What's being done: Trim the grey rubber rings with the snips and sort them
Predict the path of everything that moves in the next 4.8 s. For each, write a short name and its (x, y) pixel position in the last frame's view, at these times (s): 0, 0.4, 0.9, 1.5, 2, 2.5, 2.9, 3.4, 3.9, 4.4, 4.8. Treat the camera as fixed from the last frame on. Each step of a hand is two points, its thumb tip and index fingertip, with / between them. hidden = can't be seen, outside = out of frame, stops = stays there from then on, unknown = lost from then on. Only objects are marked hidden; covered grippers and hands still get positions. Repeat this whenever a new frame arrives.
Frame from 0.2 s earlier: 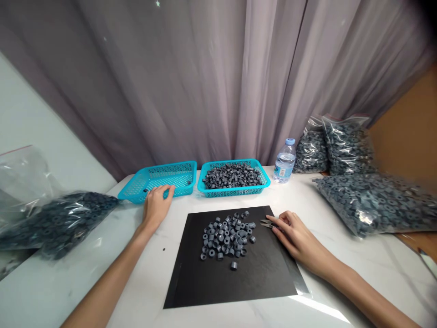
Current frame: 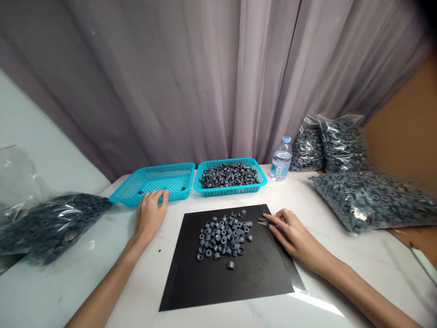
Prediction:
tiny dark rubber scrap: (160, 251) (160, 251) (160, 251) (163, 252) hidden hidden hidden hidden hidden hidden (302, 206)
left hand: (169, 193)/(170, 196) (170, 203)/(170, 202) (169, 245)/(163, 245) (167, 252)/(160, 254) (207, 234)/(204, 235) (229, 231)/(237, 240) (235, 241)/(246, 239) (238, 242)/(252, 247) (231, 237)/(221, 260) (232, 246)/(219, 261) (233, 246)/(220, 260)
right hand: (273, 229)/(263, 216) (274, 229)/(264, 217) (275, 231)/(266, 218) (276, 231)/(266, 218) (276, 231)/(267, 217) (276, 232)/(268, 217) (259, 260)/(251, 246) (261, 257)/(255, 257) (293, 211)/(292, 216) (295, 207)/(299, 212) (304, 200)/(304, 205)

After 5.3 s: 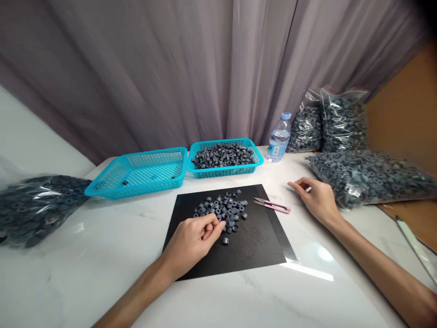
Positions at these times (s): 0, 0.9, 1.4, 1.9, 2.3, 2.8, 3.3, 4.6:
grey rubber ring: (225, 241) (226, 242) (226, 242) (248, 245) (248, 241) (248, 244) stops
left hand: (223, 223)/(210, 239) (230, 236)/(210, 243) (232, 241)/(226, 245) (248, 244)/(248, 249) (248, 242)/(247, 247) (244, 243)/(246, 240) (247, 250)/(249, 247) (248, 242)/(246, 244)
right hand: (290, 182)/(295, 190) (299, 182)/(308, 192) (296, 184)/(302, 176) (253, 246)/(248, 243) (252, 249)/(250, 241) (253, 254)/(254, 245) stops

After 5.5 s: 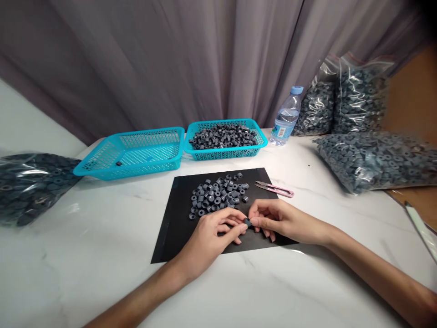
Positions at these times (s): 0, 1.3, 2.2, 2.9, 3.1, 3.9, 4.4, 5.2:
left hand: (248, 226)/(248, 224) (246, 222)/(249, 226) (247, 225)/(246, 229) (248, 224)/(244, 230) (248, 223)/(244, 232) (246, 221)/(243, 224) (239, 226)/(245, 206) (242, 228)/(244, 208)
right hand: (252, 225)/(253, 227) (252, 228)/(250, 223) (252, 231)/(256, 228) (252, 224)/(255, 226) (256, 207)/(257, 230) (256, 207)/(259, 231) (260, 200)/(256, 213) (261, 195)/(258, 209)

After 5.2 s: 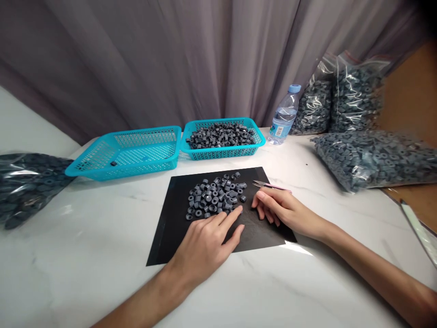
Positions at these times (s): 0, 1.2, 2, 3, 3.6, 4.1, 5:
grey rubber ring: hidden hidden (237, 217) (240, 221) stops
left hand: (240, 228)/(242, 208) (239, 231)/(242, 223) (232, 223)/(235, 220) (235, 228)/(238, 216) (238, 225)/(240, 226) stops
right hand: (259, 195)/(256, 209) (257, 198)/(255, 211) (256, 200)/(255, 212) (247, 225)/(243, 221) (245, 224)/(242, 222) (252, 207)/(255, 221) (252, 206)/(252, 218)

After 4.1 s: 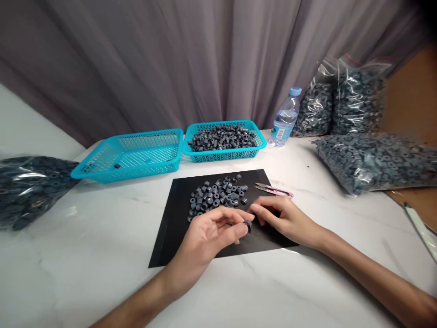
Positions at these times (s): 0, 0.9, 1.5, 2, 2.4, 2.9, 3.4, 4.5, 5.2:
grey rubber ring: (247, 226) (245, 224) (243, 222) (240, 227) (242, 225) (241, 223) (234, 216) (240, 204) hidden
left hand: (245, 224)/(242, 229) (246, 224)/(240, 231) (245, 222)/(247, 218) (246, 229)/(240, 228) (246, 228)/(243, 225) (241, 219)/(252, 216) (231, 208)/(246, 215) (136, 164)/(135, 166) (140, 168)/(149, 166)
right hand: (253, 209)/(257, 223) (253, 208)/(253, 220) (253, 208)/(259, 224) (252, 210)/(252, 222) (251, 209)/(255, 224) (251, 208)/(259, 224) (250, 209)/(257, 225) (246, 213)/(249, 225) (248, 214)/(247, 222)

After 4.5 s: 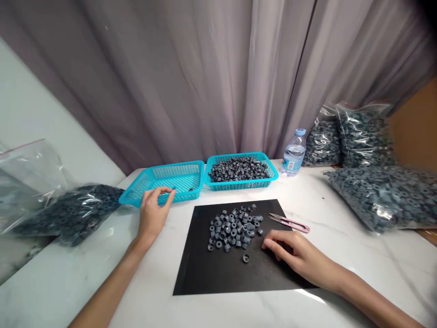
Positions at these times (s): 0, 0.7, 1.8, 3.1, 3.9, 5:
grey rubber ring: (260, 232) hidden (263, 251) stops
left hand: (173, 191)/(171, 192) (175, 194)/(180, 192) (262, 266)/(256, 256) (259, 256)/(263, 254) (262, 257)/(261, 255) (261, 255)/(260, 252)
right hand: (266, 242)/(270, 256) (269, 244)/(268, 252) (269, 254)/(269, 254) (269, 257)/(268, 253) stops

